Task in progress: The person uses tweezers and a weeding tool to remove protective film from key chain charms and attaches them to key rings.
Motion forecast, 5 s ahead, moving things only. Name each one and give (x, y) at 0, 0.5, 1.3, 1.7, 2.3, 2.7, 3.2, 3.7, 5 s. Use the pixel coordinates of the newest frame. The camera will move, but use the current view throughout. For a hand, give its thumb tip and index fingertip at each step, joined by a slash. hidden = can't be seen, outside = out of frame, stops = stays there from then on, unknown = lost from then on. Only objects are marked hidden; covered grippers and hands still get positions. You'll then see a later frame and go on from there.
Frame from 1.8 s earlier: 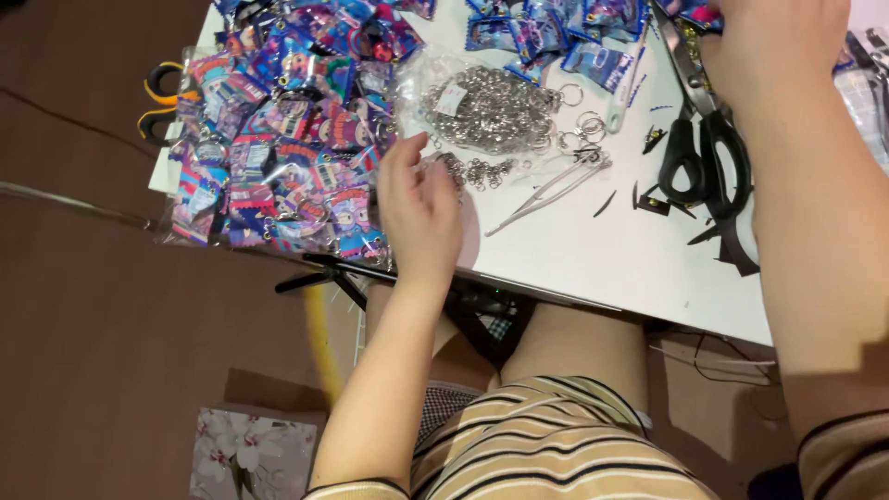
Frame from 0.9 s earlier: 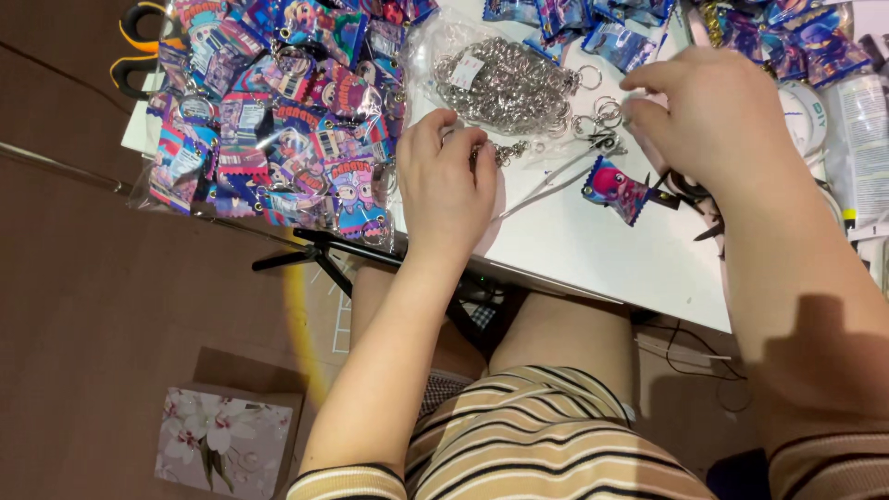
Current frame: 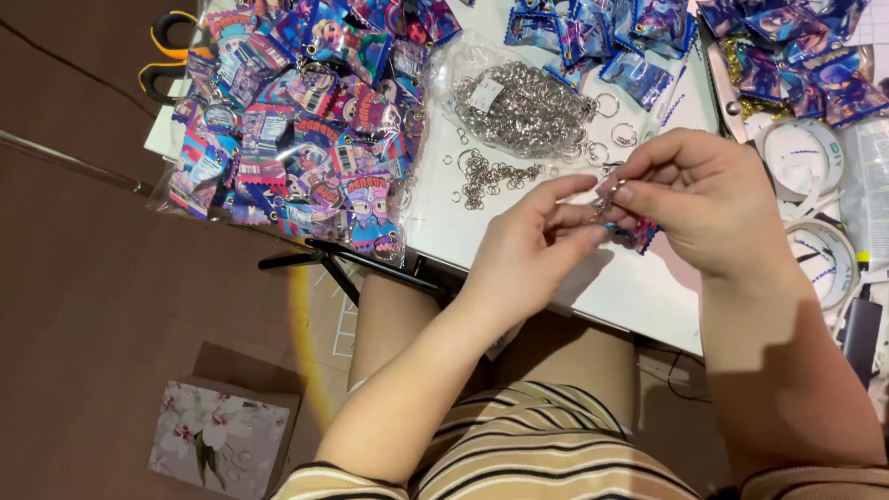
metal key ring with chain: (606, 204) (573, 218) (590, 201) (588, 203) (588, 201) (629, 191) (627, 194) (623, 204) (618, 206)
small metal jump ring: hidden hidden hidden hidden (572, 166) (617, 185) (617, 189) (618, 196) (614, 207)
left hand: (597, 233)/(593, 184) (559, 227)/(551, 175) (438, 160)/(441, 159) (448, 152)/(444, 157) (568, 166)/(568, 159) (612, 184)/(608, 179) (607, 188)/(610, 186) (608, 196)/(609, 195) (610, 214)/(610, 212)
right hand: (618, 193)/(626, 175) (577, 227)/(568, 207) (592, 199)/(590, 194) (590, 200)/(590, 197) (597, 195)/(595, 195) (630, 191)/(630, 185) (634, 194)/(636, 186) (630, 196)/(627, 195) (631, 202)/(621, 201)

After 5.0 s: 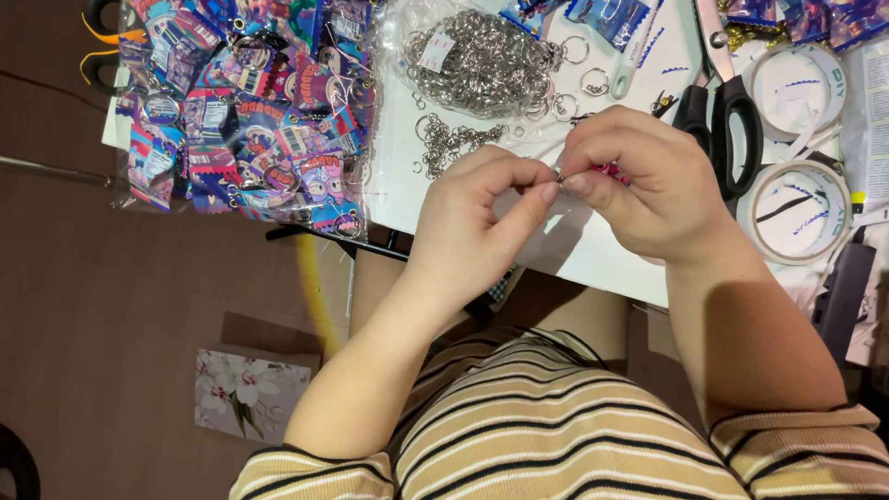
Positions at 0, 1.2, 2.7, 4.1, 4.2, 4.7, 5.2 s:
blue and pink candy-packet charm: (608, 169) (608, 169) (555, 165) (528, 165) (527, 162) (527, 165) (519, 171)
metal key ring with chain: (563, 178) (565, 180) (613, 136) (566, 169) (564, 173) (564, 189) (542, 194)
left hand: (551, 188)/(554, 185) (553, 184)/(551, 186) (568, 160)/(566, 148) (541, 176)/(545, 170) (539, 180)/(546, 169) (544, 193)/(551, 174) (522, 188)/(525, 177)
right hand: (573, 174)/(567, 172) (575, 187)/(571, 181) (621, 136)/(625, 129) (570, 167)/(576, 159) (566, 169)/(576, 159) (572, 176)/(579, 178) (588, 153)/(582, 136)

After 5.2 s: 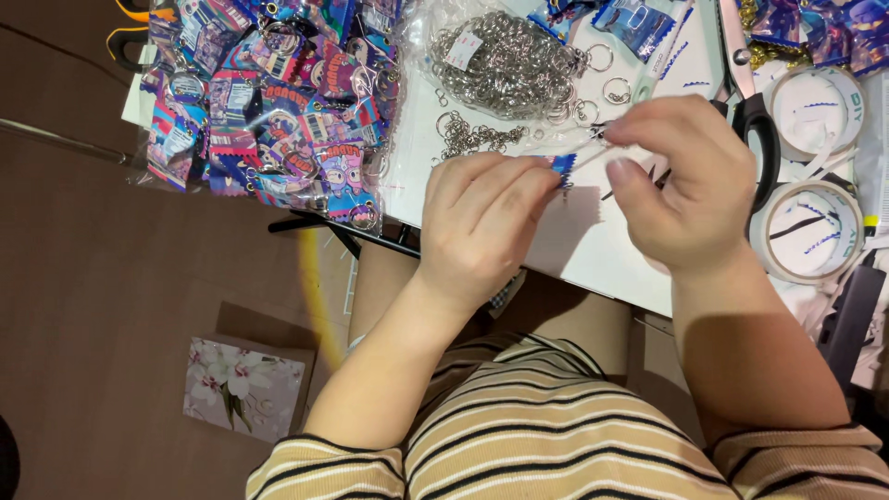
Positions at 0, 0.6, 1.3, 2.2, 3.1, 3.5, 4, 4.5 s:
silver tweezers: (585, 151) (556, 171) (726, 181) (722, 216) (723, 222) (712, 225) (723, 257) (736, 241)
blue and pink candy-packet charm: (546, 167) (533, 208) (526, 171) (527, 170) (539, 174) (544, 181) (556, 187) (574, 187)
metal key ring with chain: (565, 192) (549, 247) hidden hidden hidden hidden hidden hidden
small metal jump ring: hidden hidden hidden (587, 200) (588, 214) (588, 227) (597, 237) (608, 233)
left hand: (546, 185)/(550, 174) (527, 236)/(544, 222) (546, 205)/(558, 189) (551, 211)/(566, 191) (546, 214)/(572, 198) (553, 222)/(575, 211) (565, 228)/(582, 217) (578, 223)/(597, 216)
right hand: (612, 156)/(605, 139) (570, 164)/(572, 142) (663, 178)/(639, 158) (625, 172)/(651, 135) (658, 240)/(643, 238) (640, 244)/(689, 219) (648, 259)/(671, 231) (659, 256)/(712, 231)

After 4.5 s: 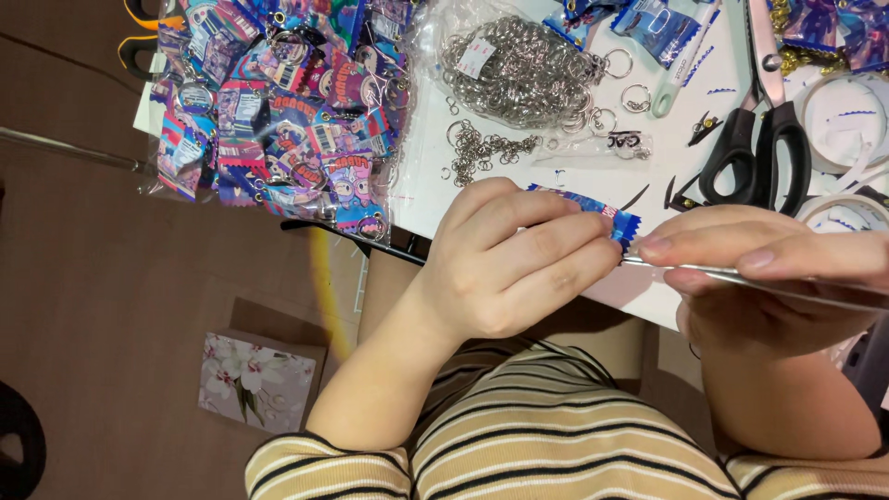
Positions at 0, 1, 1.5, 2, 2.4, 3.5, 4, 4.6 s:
silver tweezers: (764, 282) (761, 267) (760, 268) (762, 251) (758, 259) (764, 293) (772, 254) (766, 279)
blue and pink candy-packet charm: (588, 212) (589, 211) (584, 211) (580, 204) (565, 201) (575, 202) (585, 212) (573, 204)
small metal jump ring: (624, 258) (615, 245) (614, 242) (614, 234) (612, 237) (623, 249) (636, 248) (631, 241)
left hand: (592, 253)/(612, 244) (580, 248)/(599, 233) (581, 245)/(597, 229) (580, 244)/(599, 224) (580, 249)/(599, 234) (594, 260)/(613, 239) (622, 256)/(627, 258) (601, 264)/(617, 243)
right hand: (677, 279)/(736, 260) (666, 254)/(738, 240) (666, 252)/(726, 237) (672, 229)/(732, 230) (656, 243)/(707, 226) (653, 243)/(685, 233) (664, 236)/(650, 231) (640, 230)/(622, 211)

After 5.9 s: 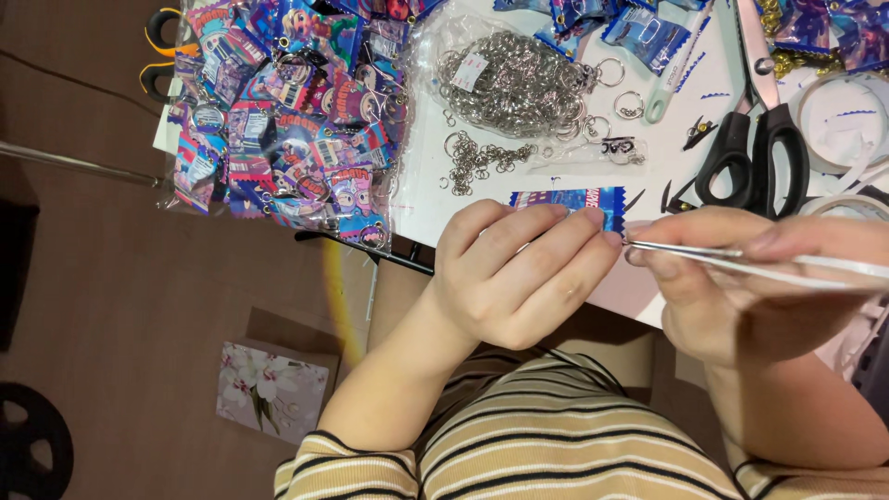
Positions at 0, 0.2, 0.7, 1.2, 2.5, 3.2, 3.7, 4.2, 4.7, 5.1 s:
silver tweezers: (767, 265) (765, 223) (763, 262) (762, 266) (704, 117) (649, 127) (688, 116) (717, 104) (569, 127) (552, 186)
blue and pink candy-packet charm: (568, 208) (570, 211) (566, 213) (581, 221) (530, 230) (524, 253) (538, 266) (490, 206) outside hidden
metal key ring with chain: (631, 254) (634, 256) (627, 245) hidden (585, 222) (569, 224) (574, 215) hidden hidden hidden
left hand: (591, 266)/(612, 240) (594, 265)/(614, 239) (592, 273)/(609, 248) (576, 257)/(596, 243) (528, 205)/(526, 188) (515, 190)/(529, 200) (541, 233)/(539, 242) (483, 155)/(486, 163) outside outside
right hand: (666, 256)/(652, 233) (669, 239)/(763, 210) (675, 278)/(634, 230) (643, 263)/(638, 227) (607, 208)/(637, 155) (592, 222)/(602, 167) (604, 214)/(628, 157) (612, 193)/(644, 138) (601, 215)/(597, 176) (609, 225)/(604, 200)

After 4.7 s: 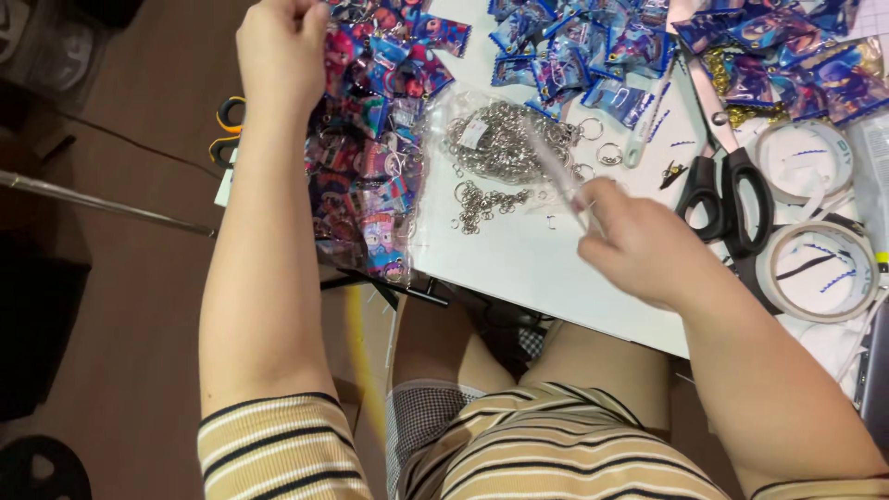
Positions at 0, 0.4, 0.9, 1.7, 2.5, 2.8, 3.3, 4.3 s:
silver tweezers: (558, 172) (549, 222) (560, 234) (560, 234) (566, 231) (658, 214) (644, 243) (644, 243)
blue and purple candy-packet charm: hidden hidden hidden (729, 63) (502, 258) (496, 264) (532, 249) (555, 269)
left hand: (317, 13)/(306, 31) (319, 28)/(321, 20) (502, 240)/(501, 225) (510, 270)/(517, 253) (487, 256)/(487, 230) (489, 269)/(486, 237) (526, 256)/(530, 236) (548, 244)/(535, 204)
right hand: (591, 243)/(585, 212) (599, 253)/(594, 232) (698, 135)/(701, 127) (739, 81)/(738, 73) (571, 227)/(566, 224) (675, 222)/(673, 204) (614, 183)/(614, 177) (598, 192)/(603, 181)

